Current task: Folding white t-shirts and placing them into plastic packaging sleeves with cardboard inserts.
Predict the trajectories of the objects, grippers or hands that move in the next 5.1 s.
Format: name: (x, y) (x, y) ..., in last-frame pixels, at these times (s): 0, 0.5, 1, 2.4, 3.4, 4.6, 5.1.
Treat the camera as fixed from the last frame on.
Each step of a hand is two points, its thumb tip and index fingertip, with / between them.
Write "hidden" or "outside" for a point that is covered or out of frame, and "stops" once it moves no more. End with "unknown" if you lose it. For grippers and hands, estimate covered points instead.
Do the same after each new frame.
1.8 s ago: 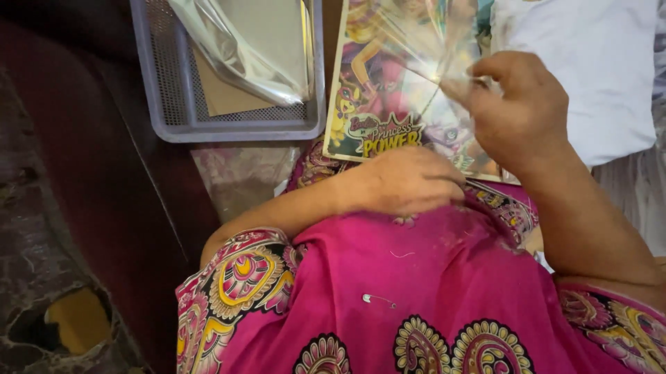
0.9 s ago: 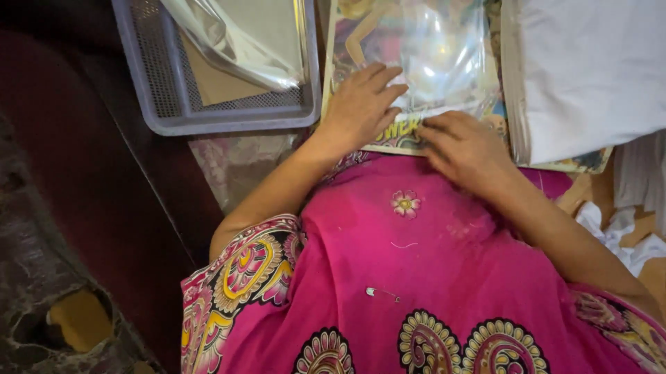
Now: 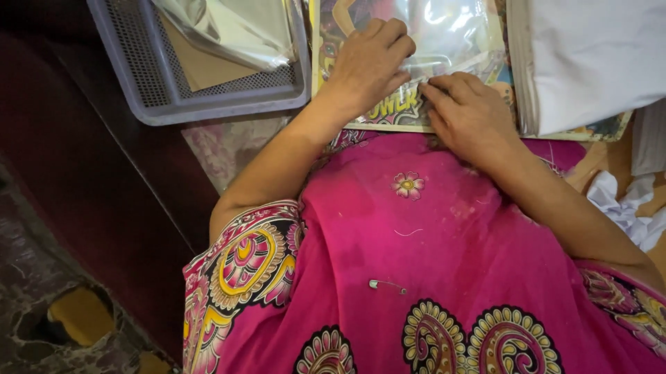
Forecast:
clear plastic sleeve: (437, 39) (440, 38) (369, 4) (369, 4) (369, 4) (369, 4) (409, 12)
folded white t-shirt: (591, 54) (591, 54) (591, 54) (433, 16) (459, 23) (407, 60) (537, 46)
left hand: (403, 74)/(403, 52) (415, 72)/(409, 62) (420, 87)/(419, 73) (371, 57)/(374, 26) (403, 65)/(412, 59) (406, 2)/outside (409, 44)/(412, 33)
right hand: (430, 103)/(423, 84) (526, 69)/(524, 42) outside (533, 33)/(557, 11) (535, 38)/(532, 13) (524, 55)/(526, 29) (617, 56)/(622, 42)

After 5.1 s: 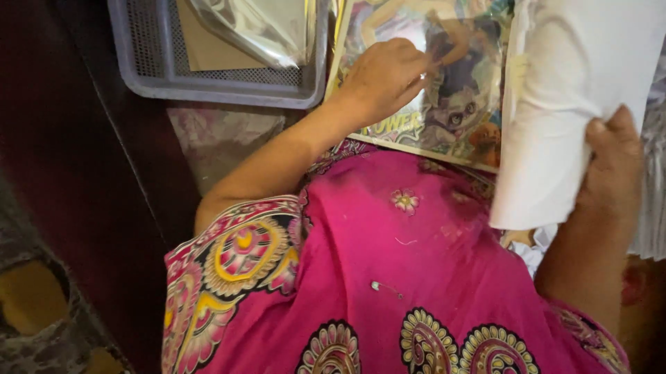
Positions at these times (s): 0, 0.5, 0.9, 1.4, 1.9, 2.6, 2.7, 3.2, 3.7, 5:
clear plastic sleeve: (432, 52) (438, 54) (446, 21) (458, 19) (441, 29) (439, 29) (438, 33) (432, 35) (440, 41) (453, 35)
folded white t-shirt: (557, 104) (540, 125) (468, 131) (478, 108) (479, 85) (465, 60) (454, 58) (439, 64) (440, 66) (445, 64)
left hand: (425, 79)/(428, 71) (420, 68)/(415, 61) (417, 27)/(414, 26) (444, 60)/(439, 54) (388, 52)/(383, 36) (387, 91)/(391, 99) (385, 92)/(388, 98) (389, 93)/(390, 102) (394, 93)/(393, 89) (379, 99)/(387, 78)
right hand: (585, 126)/(590, 116) (576, 149)/(578, 122) (499, 135)/(490, 126) (497, 120)/(489, 108) (499, 108)/(495, 89) (487, 73)/(488, 54) (477, 73)/(483, 48) (474, 81)/(470, 68) (483, 75)/(479, 62) (442, 92)/(445, 81)

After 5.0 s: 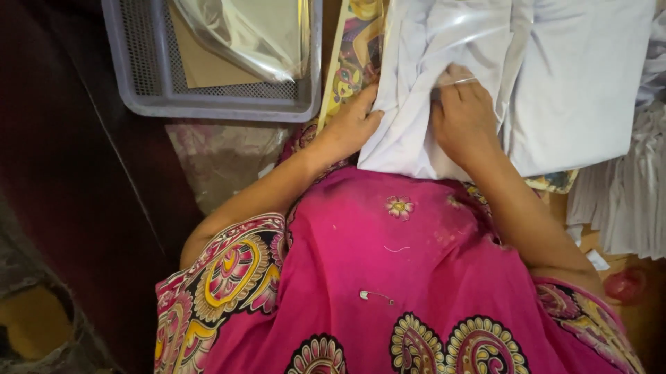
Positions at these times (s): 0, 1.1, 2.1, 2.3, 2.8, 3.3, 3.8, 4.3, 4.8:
clear plastic sleeve: (450, 47) (452, 51) (421, 68) (421, 70) (425, 61) (428, 51) (409, 70) (421, 78) (421, 82)
folded white t-shirt: (442, 75) (442, 84) (415, 88) (416, 88) (423, 72) (429, 42) (409, 64) (417, 67) (416, 71)
left hand: (379, 111)/(386, 90) (388, 119)/(390, 85) (345, 126)/(349, 121) (340, 124)/(342, 131) (357, 147)/(354, 144) (362, 139)/(366, 138) (343, 107)/(348, 98) (362, 107)/(385, 92) (369, 106)/(388, 92)
right hand: (441, 102)/(444, 91) (417, 96)/(447, 39) (473, 142)/(466, 138) (469, 147)/(465, 145) (460, 146)/(462, 145) (495, 119)/(494, 110) (435, 125)/(424, 113) (406, 125)/(400, 118) (402, 133)/(407, 127)

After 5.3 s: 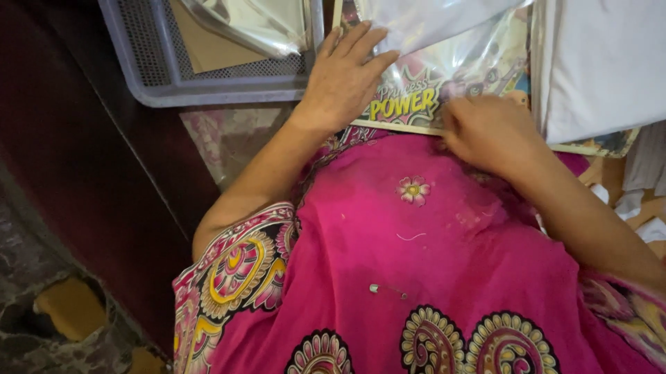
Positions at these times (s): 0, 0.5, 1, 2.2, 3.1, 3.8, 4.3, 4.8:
clear plastic sleeve: (437, 29) (438, 37) (415, 45) (408, 45) (476, 39) (423, 38) (471, 27) hidden
folded white t-shirt: (432, 19) (438, 33) (416, 42) (408, 45) (476, 39) (423, 38) (471, 27) hidden
left hand: (375, 72)/(393, 53) (361, 98)/(370, 84) (330, 103)/(332, 106) (337, 67)/(334, 40) (387, 89)/(394, 48) (390, 128)/(387, 144) (368, 167)/(381, 166) outside
right hand: (453, 126)/(460, 126) (536, 204)/(537, 207) (497, 124)/(468, 102) (485, 67)/(497, 43) (500, 86)/(494, 69) (440, 119)/(430, 132) (512, 63)/(515, 49) unknown

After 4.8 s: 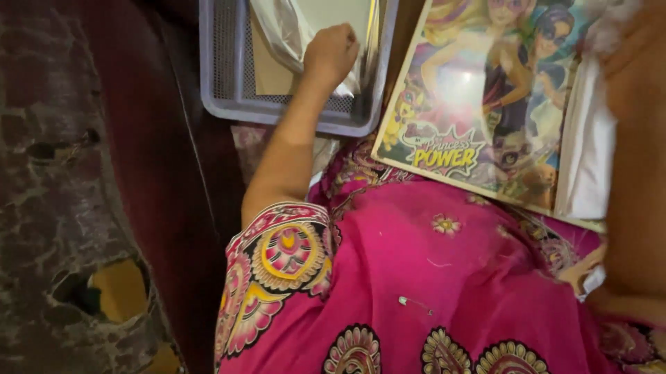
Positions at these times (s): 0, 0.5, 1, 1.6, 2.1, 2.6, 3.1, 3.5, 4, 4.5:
clear plastic sleeve: (328, 26) (324, 26) (320, 34) (490, 97) (510, 109) (512, 110) (514, 116) (584, 121) (505, 100) (503, 99)
left hand: (355, 39)/(352, 40) (347, 50)/(336, 44) (314, 35)/(321, 28) (469, 132)/(481, 118) (466, 118)/(475, 113) (472, 133)/(474, 116) (486, 124)/(482, 117) (506, 178)/(526, 161) (520, 193)/(530, 177) (471, 96)/(469, 85)

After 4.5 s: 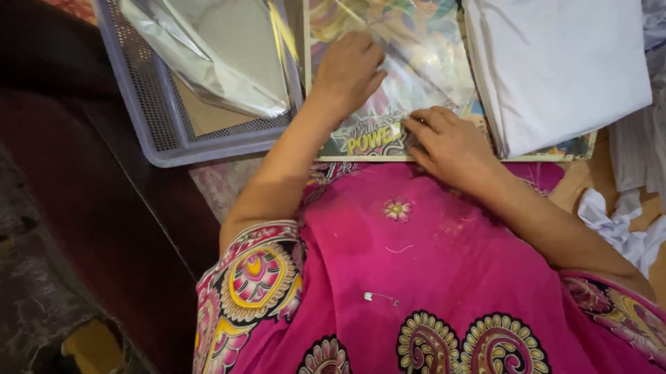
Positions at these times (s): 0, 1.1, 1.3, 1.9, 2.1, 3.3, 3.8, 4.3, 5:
clear plastic sleeve: (404, 64) (423, 68) stops
folded white t-shirt: (557, 62) (557, 62) (544, 59) (557, 56) (565, 61) (418, 74) (434, 62) (441, 75) (419, 85)
left hand: (381, 72)/(373, 62) (393, 121)/(390, 105) (392, 122)/(389, 107) (394, 122)/(390, 109) (394, 127)/(391, 108) (407, 127)/(389, 70) (398, 90)/(402, 55) (373, 49)/outside (355, 40)/(378, 19)
right hand: (409, 149)/(406, 119) (566, 61)/(591, 28) (617, 48)/(628, 46) (627, 37)/(637, 29) (642, 42)/(640, 28) (444, 79)/(444, 52) (463, 79)/(463, 62) (487, 93)/(483, 64) (459, 101)/(456, 72)

